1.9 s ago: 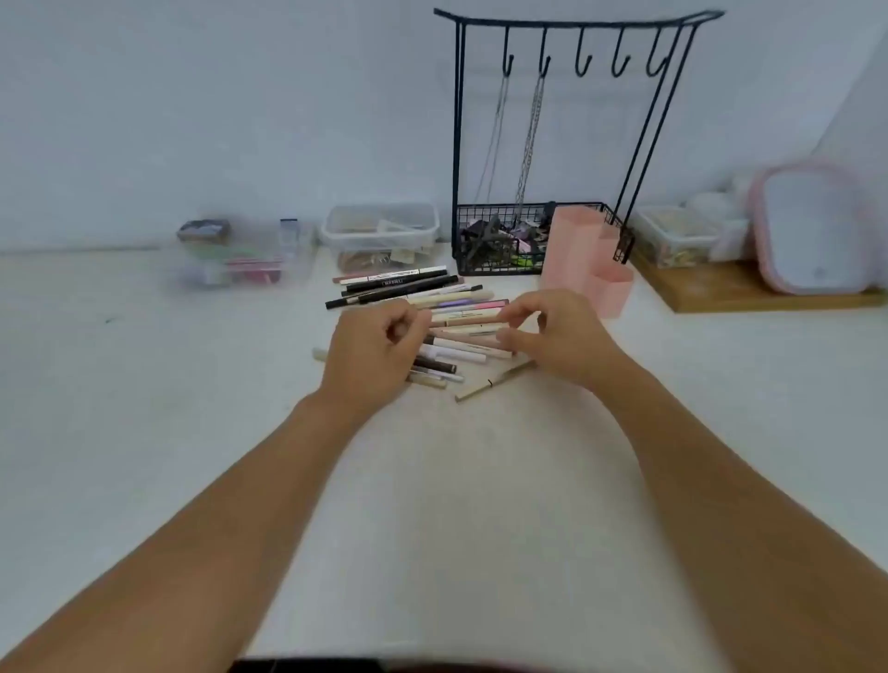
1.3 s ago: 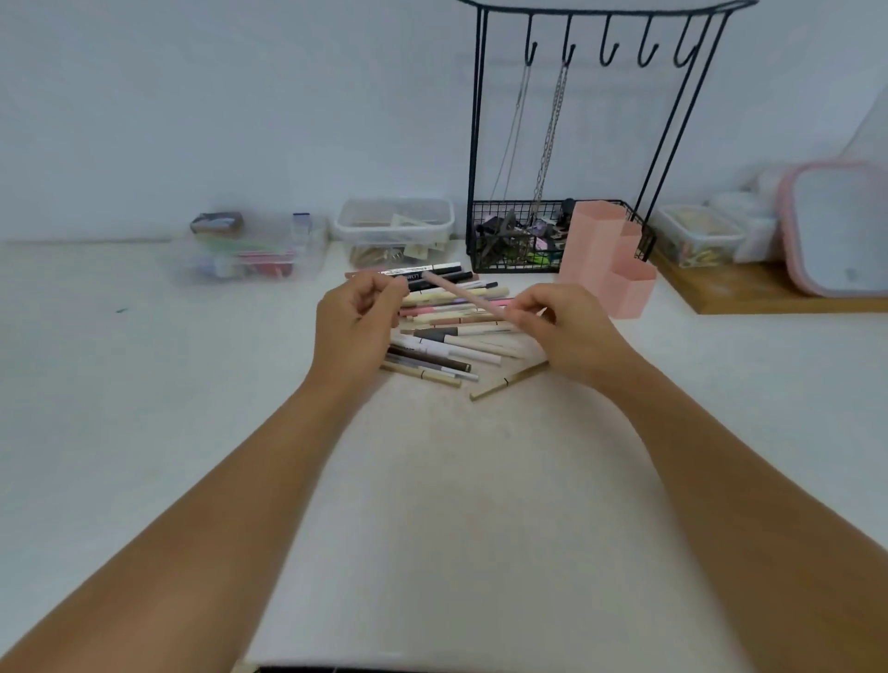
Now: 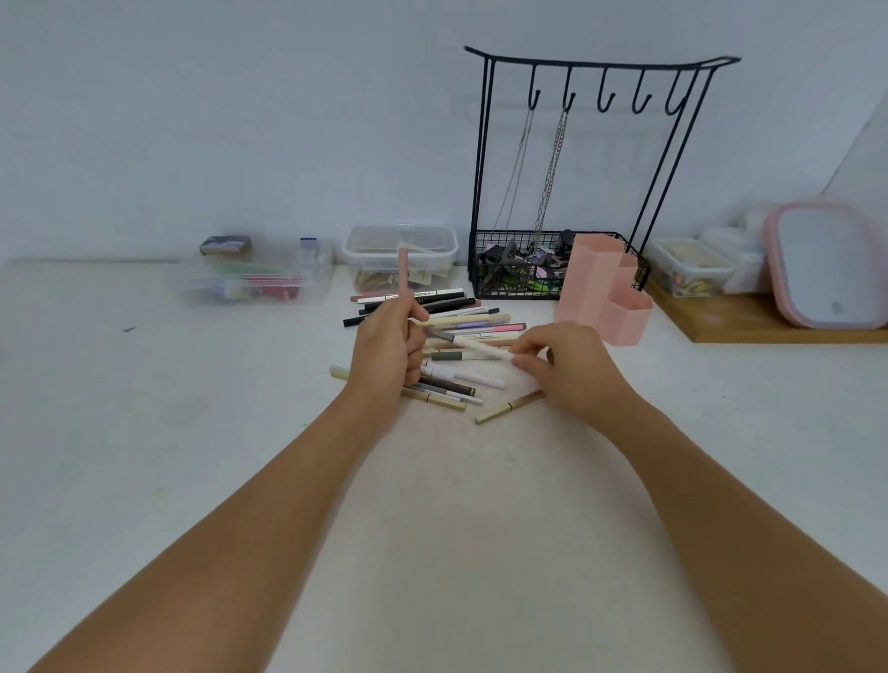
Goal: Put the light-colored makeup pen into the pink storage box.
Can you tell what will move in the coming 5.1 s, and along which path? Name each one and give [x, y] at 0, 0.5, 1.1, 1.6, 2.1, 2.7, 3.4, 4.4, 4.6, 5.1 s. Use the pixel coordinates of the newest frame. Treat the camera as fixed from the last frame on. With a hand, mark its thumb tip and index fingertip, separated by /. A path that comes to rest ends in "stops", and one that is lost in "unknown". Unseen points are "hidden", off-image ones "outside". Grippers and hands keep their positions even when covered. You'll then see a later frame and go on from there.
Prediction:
bunch of makeup pens: hidden [437, 276] [384, 273] [380, 274] [387, 273] [386, 271] [357, 275] [378, 275] [364, 273] [370, 279]
slim rose-beige makeup pen: [404, 279] [426, 281] [389, 267] [385, 270] [391, 266] [380, 267] [368, 268] hidden hidden hidden
white makeup pen with gray cap: [472, 346] [446, 277] [380, 275] [377, 277] [384, 275] [382, 274] [349, 278] hidden hidden hidden
white makeup pen with gray cap: [466, 357] [466, 357] [466, 357] [477, 359] [470, 273] [394, 271] [360, 276] hidden hidden hidden
pale lavender makeup pen: [465, 376] [465, 376] [465, 376] [465, 376] [465, 376] [465, 376] [463, 308] [385, 273] [369, 272] [375, 279]
slim gold makeup pen: hidden hidden hidden hidden [469, 355] [469, 355] [469, 355] [469, 355] [470, 355] [465, 326]
left hand: [413, 304]/[422, 321] [469, 304]/[453, 331] [411, 284]/[401, 321] [409, 291]/[396, 327] [435, 281]/[429, 308] [413, 287]/[414, 307] [396, 286]/[396, 316] [420, 279]/[410, 323] [416, 288]/[392, 318] [418, 283]/[399, 322]
right hand: [516, 354]/[510, 356] [452, 351]/[451, 348] [520, 349]/[515, 338] [525, 356]/[519, 354] [493, 332]/[483, 336] [501, 334]/[505, 333] [503, 341]/[499, 344] [505, 340]/[504, 330] [520, 356]/[517, 347] [516, 344]/[510, 347]

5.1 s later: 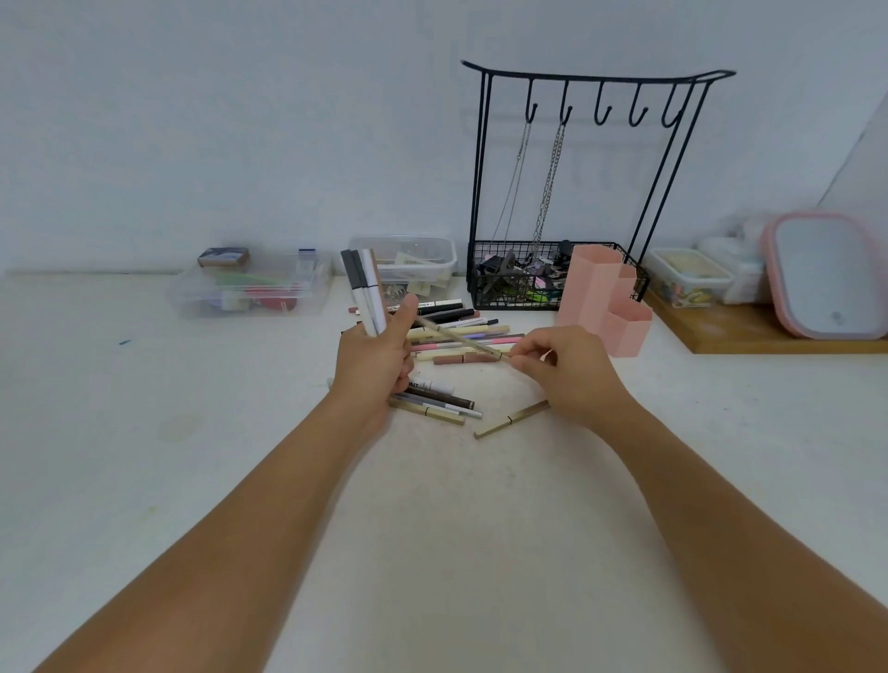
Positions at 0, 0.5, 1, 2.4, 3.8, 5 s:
bunch of makeup pens: [368, 291] [415, 301] [380, 284] [412, 297] [376, 291] [363, 292]
pale lavender makeup pen: [373, 291] [418, 301] hidden [406, 297] hidden hidden
slim gold makeup pen: [463, 340] [436, 276] [374, 256] [414, 275] [380, 272] [359, 270]
rose-brown makeup pen: [468, 358] [468, 358] [468, 358] [432, 282] [376, 290] [358, 290]
white makeup pen with printed lettering: [431, 387] hidden hidden hidden [463, 283] [384, 288]
left hand: [417, 295]/[397, 335] [471, 326]/[455, 339] [418, 300]/[424, 337] [472, 308]/[457, 337] [423, 301]/[425, 333] [417, 302]/[412, 337]
right hand: [515, 356]/[509, 359] [447, 364]/[439, 359] [489, 337]/[492, 321] [447, 357]/[438, 349] [491, 323]/[470, 328] [474, 358]/[470, 358]

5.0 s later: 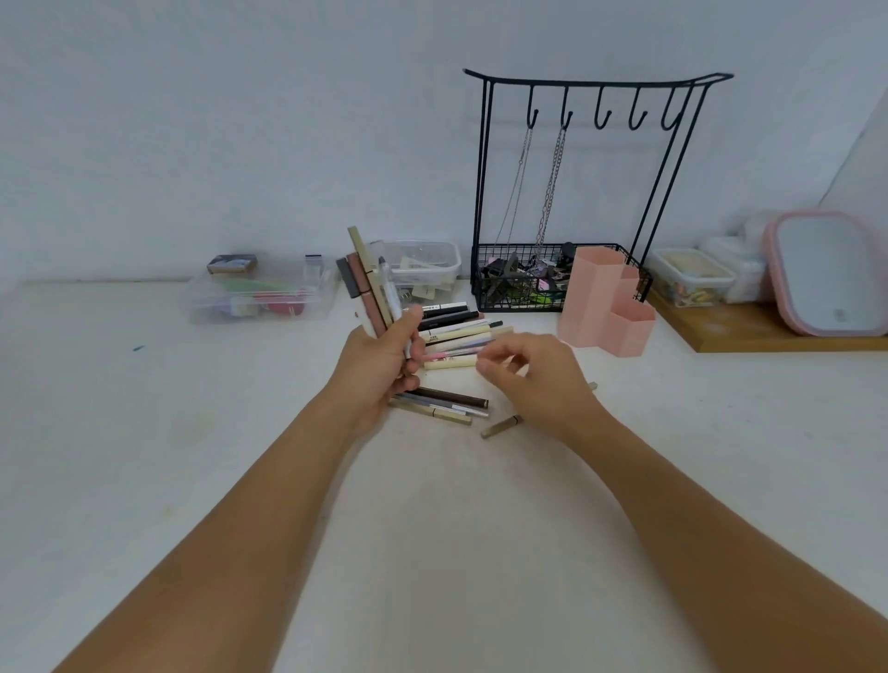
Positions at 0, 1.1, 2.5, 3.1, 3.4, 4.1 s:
bunch of makeup pens: [370, 296] [402, 299] [394, 295] [415, 307] [405, 303] [364, 290]
slim gold makeup pen: [368, 275] [411, 278] [394, 255] [410, 262] hidden hidden
rose-brown makeup pen: [366, 294] [397, 302] [394, 296] [413, 307] [402, 306] [364, 291]
dark brown makeup pen with silver cap: [451, 397] [452, 303] [412, 302] [428, 309] [419, 308] [376, 295]
thin silver makeup pen: [450, 407] hidden [479, 348] [435, 283] [422, 297] [370, 267]
left hand: [423, 305]/[419, 339] [465, 306]/[453, 347] [453, 306]/[438, 342] [488, 332]/[472, 344] [461, 308]/[453, 347] [421, 301]/[405, 332]
right hand: [480, 359]/[476, 360] [455, 354]/[441, 348] [511, 358]/[507, 366] [457, 368]/[442, 337] [457, 364]/[455, 365] [496, 359]/[492, 350]

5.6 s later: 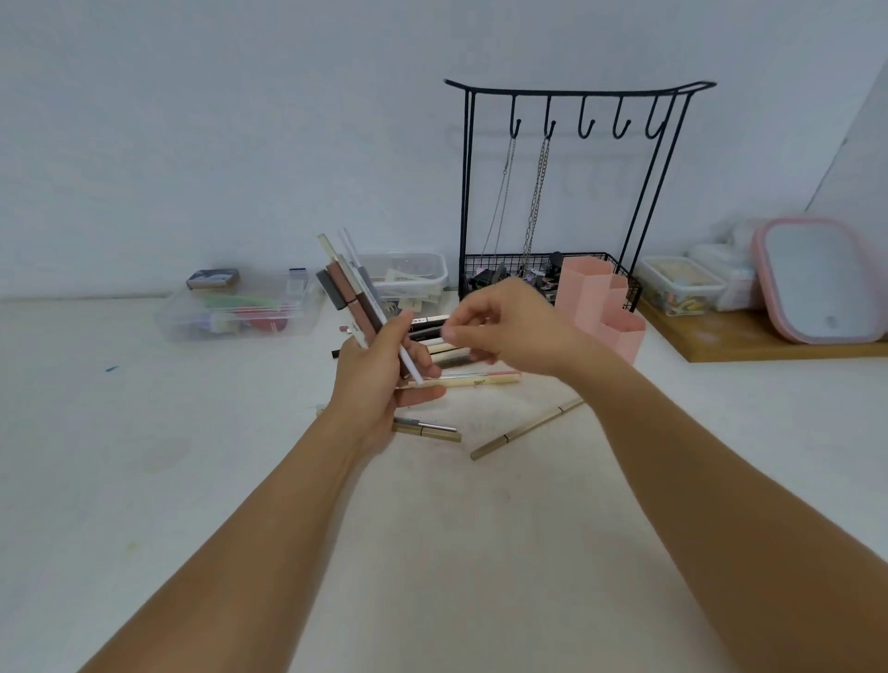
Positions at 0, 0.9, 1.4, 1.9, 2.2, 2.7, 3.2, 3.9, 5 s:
bunch of makeup pens: [357, 303] [373, 304] [363, 307] [361, 309] [356, 302] [364, 306] [377, 301] [356, 305] [370, 307]
rose-brown makeup pen: [351, 301] [374, 309] [365, 308] [366, 312] [353, 306] [363, 309] [370, 305] [350, 308] [367, 307]
slim white makeup pen: [380, 305] [379, 274] hidden hidden hidden hidden hidden hidden hidden
cream makeup pen: [462, 380] [452, 301] [378, 297] [370, 295] [363, 289] [381, 298] hidden hidden hidden
pink and silver makeup pen: [472, 372] [472, 372] [472, 372] [472, 372] [454, 392] [460, 291] [406, 301] [368, 302] [367, 267]
gray-brown makeup pen: [451, 362] [451, 362] [451, 362] [451, 362] [451, 362] [451, 362] [460, 360] [469, 358] [398, 324]
left hand: [414, 312]/[417, 340] [432, 315]/[436, 343] [425, 319]/[419, 342] [408, 322]/[416, 343] [408, 309]/[402, 346] [411, 317]/[418, 329] [421, 297]/[431, 340] [414, 328]/[413, 349] [445, 318]/[429, 344]
right hand: [444, 338]/[449, 341] [499, 340]/[492, 344] [417, 361]/[411, 359] [461, 358]/[460, 352] [490, 385]/[488, 375] [475, 335]/[473, 340] [419, 349]/[421, 352] [496, 355]/[489, 335] [419, 371]/[417, 357]

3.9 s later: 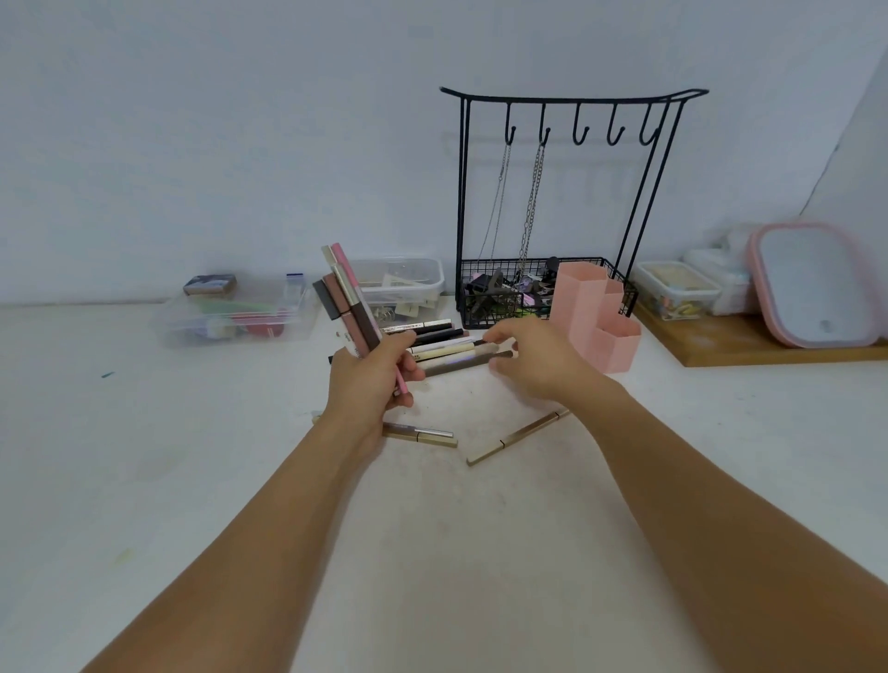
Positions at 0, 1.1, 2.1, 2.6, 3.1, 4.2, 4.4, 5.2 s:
pink hexagonal storage box: [592, 315] [592, 315] [592, 315] [592, 315] [592, 315] [592, 315] [592, 315] [662, 337]
bunch of makeup pens: [352, 311] [366, 313] [347, 310] [316, 302] [345, 307] [546, 329] [687, 339] [744, 228]
rose-brown makeup pen: [346, 314] [363, 313] [339, 311] hidden hidden hidden hidden hidden
pink and silver makeup pen: [364, 308] [362, 273] [338, 278] [302, 270] [353, 272] hidden hidden hidden
gray-brown makeup pen: [465, 364] [392, 330] [364, 309] [330, 296] hidden hidden hidden hidden
purple and clear makeup pen: [448, 359] hidden [458, 394] [455, 304] [364, 304] hidden hidden hidden
left hand: [410, 334]/[409, 354] [440, 324]/[425, 349] [408, 324]/[405, 345] [373, 306]/[378, 340] [421, 324]/[404, 345] [543, 400]/[498, 337] [541, 360]/[513, 318] [607, 331]/[585, 322]
right hand: [492, 360]/[485, 340] [415, 376]/[413, 362] [505, 387]/[498, 383] [515, 325]/[508, 322] [399, 362]/[390, 352] [510, 300]/[517, 314] [644, 323]/[652, 337] [716, 179]/[729, 195]

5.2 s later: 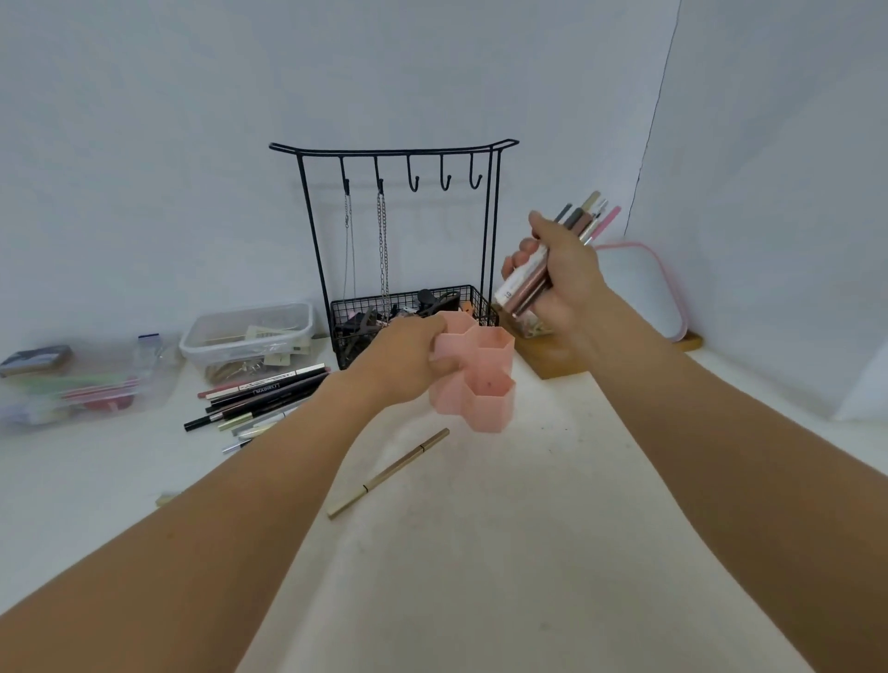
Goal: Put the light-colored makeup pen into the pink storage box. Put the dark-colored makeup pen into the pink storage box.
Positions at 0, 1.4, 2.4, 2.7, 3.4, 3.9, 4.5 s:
pink hexagonal storage box: [475, 370] [467, 371] [417, 363] stops
bunch of makeup pens: [552, 260] [492, 311] [477, 312] stops
pale yellow makeup pen: hidden hidden [301, 419] [294, 408] [199, 370] [187, 348] [222, 375]
white makeup pen with beige ends: [275, 443] [275, 443] [275, 443] [275, 443] [275, 443] [295, 449] [242, 374]
left hand: [459, 361]/[441, 354] [462, 356]/[448, 329] [256, 437]/[260, 425] [252, 420]/[243, 400] [231, 384]/[262, 390] [193, 373]/[228, 399] [231, 383]/[261, 370]
right hand: [522, 220]/[534, 233] [470, 341]/[514, 325] [344, 410]/[336, 402] [346, 408]/[339, 400] [263, 423]/[264, 414] [353, 434]/[342, 427] [276, 402]/[277, 395]

